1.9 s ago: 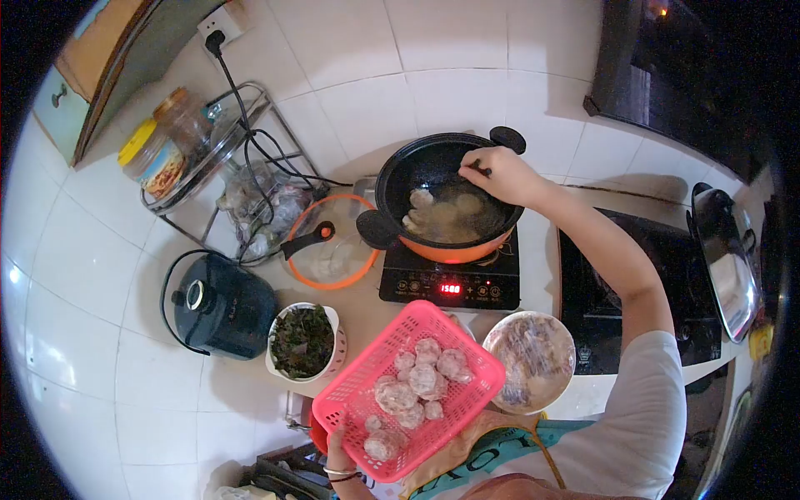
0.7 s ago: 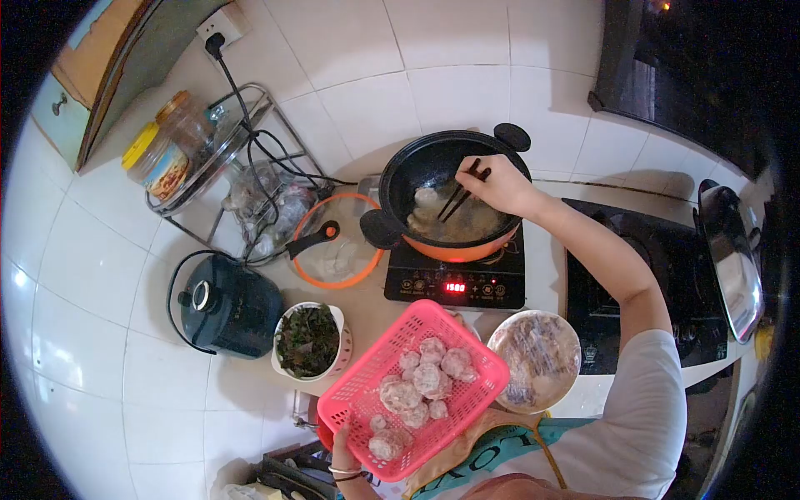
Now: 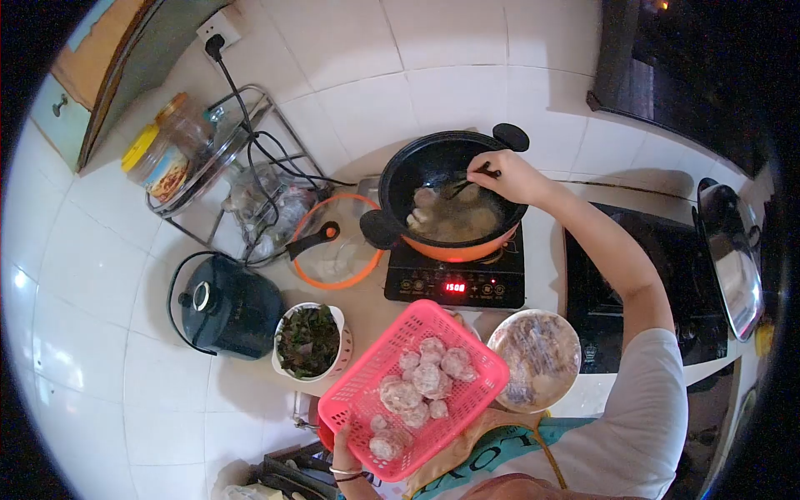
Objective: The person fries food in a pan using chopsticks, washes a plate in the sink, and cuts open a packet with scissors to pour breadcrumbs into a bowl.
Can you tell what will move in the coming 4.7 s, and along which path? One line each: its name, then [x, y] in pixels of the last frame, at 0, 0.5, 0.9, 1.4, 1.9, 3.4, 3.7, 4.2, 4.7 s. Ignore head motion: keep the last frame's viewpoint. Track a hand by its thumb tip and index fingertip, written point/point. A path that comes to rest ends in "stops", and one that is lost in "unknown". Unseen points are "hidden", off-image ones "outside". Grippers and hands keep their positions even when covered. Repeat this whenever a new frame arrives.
pair of dark chopsticks: [470, 181] [439, 181] [456, 175] [448, 191] [452, 190] [474, 174] [454, 185] [489, 193] [452, 177]
right hand: [471, 178]/[472, 175] [439, 180]/[441, 176] [460, 172]/[464, 169] [453, 176]/[454, 176] [457, 178]/[456, 177] [472, 156]/[475, 161] [457, 176]/[458, 176] [482, 171]/[487, 178] [450, 154]/[450, 160]

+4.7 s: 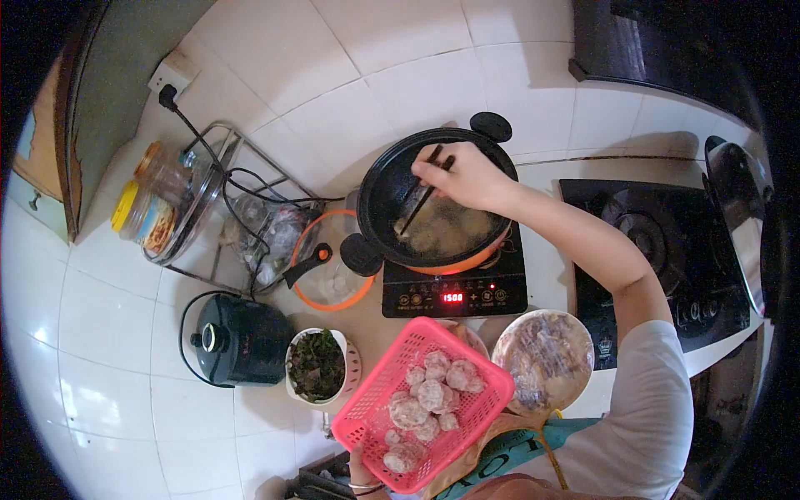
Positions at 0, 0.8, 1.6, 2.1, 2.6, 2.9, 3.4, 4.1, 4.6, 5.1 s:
pair of dark chopsticks: [422, 191] [459, 203] [454, 202] [422, 180] [420, 171] [420, 183] [425, 194] [433, 174] [437, 182] [438, 173]
right hand: [415, 167]/[419, 172] [438, 185]/[450, 192] [430, 183]/[446, 186] [416, 162]/[423, 168] [407, 170]/[409, 168] [410, 193]/[414, 192] [421, 193]/[425, 188] [414, 171]/[421, 170] [425, 166]/[435, 168] [421, 176]/[423, 171]

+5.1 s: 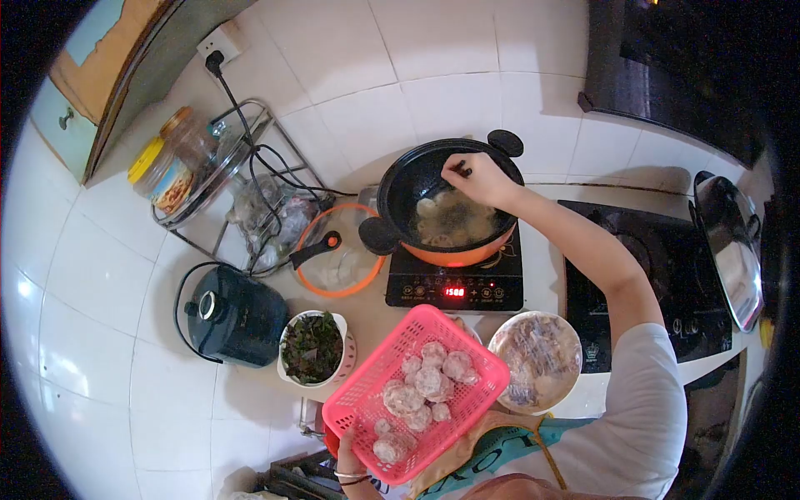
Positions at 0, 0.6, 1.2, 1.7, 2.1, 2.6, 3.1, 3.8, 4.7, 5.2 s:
pair of dark chopsticks: [459, 172] [455, 177] [465, 166] [478, 170] [491, 186] [503, 210] [505, 210] [499, 188] [499, 205] [498, 189]
right hand: [444, 173]/[446, 169] [442, 177]/[445, 174] [455, 165]/[465, 166] [463, 170]/[469, 168] [487, 186]/[489, 183] [519, 200]/[516, 200] [527, 205]/[527, 202] [500, 179]/[504, 182] [502, 195]/[505, 195] [499, 193]/[498, 184]

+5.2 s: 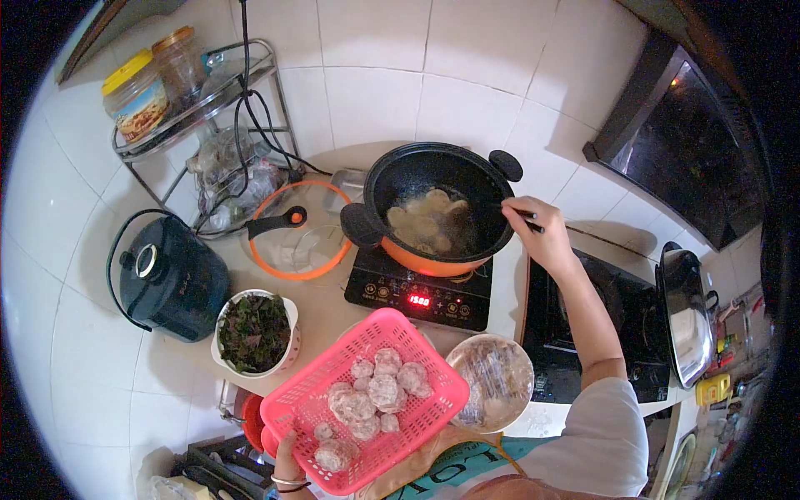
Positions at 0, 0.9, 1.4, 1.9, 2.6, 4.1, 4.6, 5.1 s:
pair of dark chopsticks: [505, 210] [492, 237] [495, 186] [494, 192] [473, 220] [475, 192] [490, 223] [446, 183]
right hand: [506, 214]/[506, 205] [499, 248]/[498, 237] [499, 187]/[497, 182] [498, 185]/[498, 187] [477, 227]/[474, 216] [473, 187]/[475, 188] [493, 211]/[497, 212] [443, 185]/[444, 182]

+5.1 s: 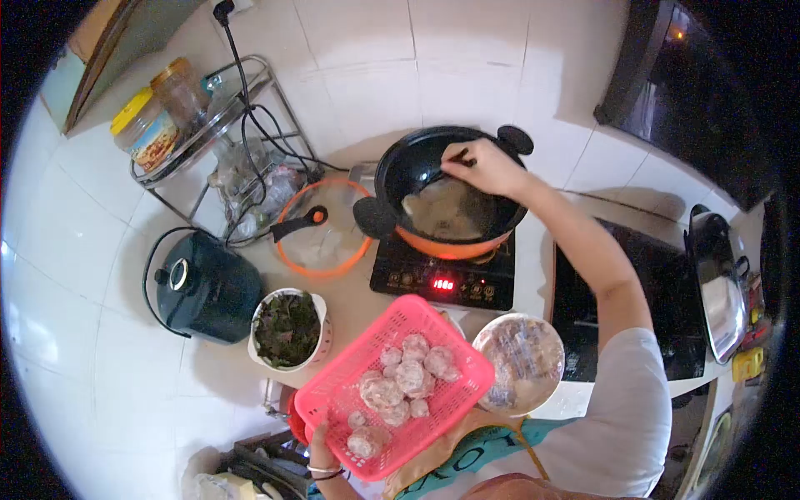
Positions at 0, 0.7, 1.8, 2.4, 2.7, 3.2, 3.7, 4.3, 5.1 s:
pair of dark chopsticks: [451, 166] [539, 237] [521, 233] [522, 235] [521, 235] [526, 233] [516, 198] [486, 189] [492, 180]
left hand: [324, 423]/[333, 408] [323, 421]/[334, 406] [288, 422]/[287, 414] [425, 298]/[419, 281] [424, 298]/[415, 281] [413, 306]/[404, 272] [245, 419]/[258, 401] [268, 434]/[278, 424] [274, 431]/[283, 424]
right hand: [448, 168]/[449, 165] [538, 240]/[537, 229] [539, 263]/[538, 249] [536, 261]/[537, 247] [537, 260]/[537, 246] [541, 252]/[541, 241] [516, 188]/[518, 189] [488, 176]/[489, 177] [488, 169]/[493, 174]

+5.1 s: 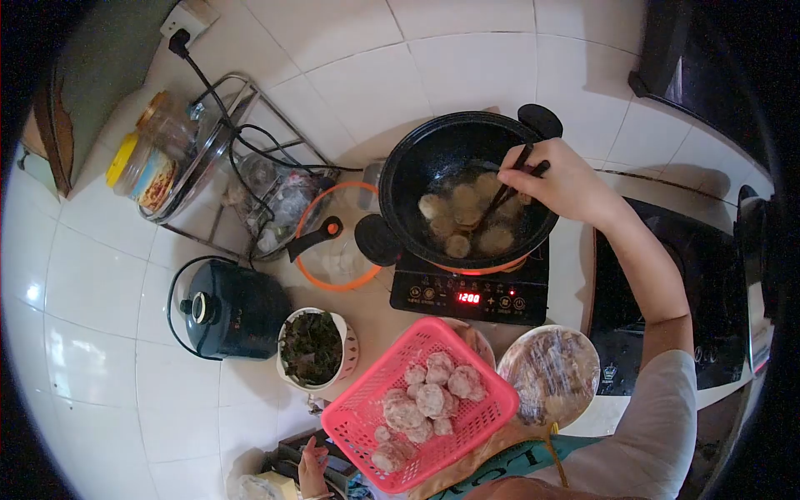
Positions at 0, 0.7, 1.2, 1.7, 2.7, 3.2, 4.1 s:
pair of dark chopsticks: [509, 187] [533, 157] [510, 196] [540, 176] [527, 192] [542, 190] [542, 166]
right hand: [503, 175]/[510, 178] [525, 147]/[531, 149] [505, 188]/[506, 186] [543, 175]/[541, 167] [528, 186]/[529, 184] [536, 182]/[541, 183] [543, 173]/[541, 161]

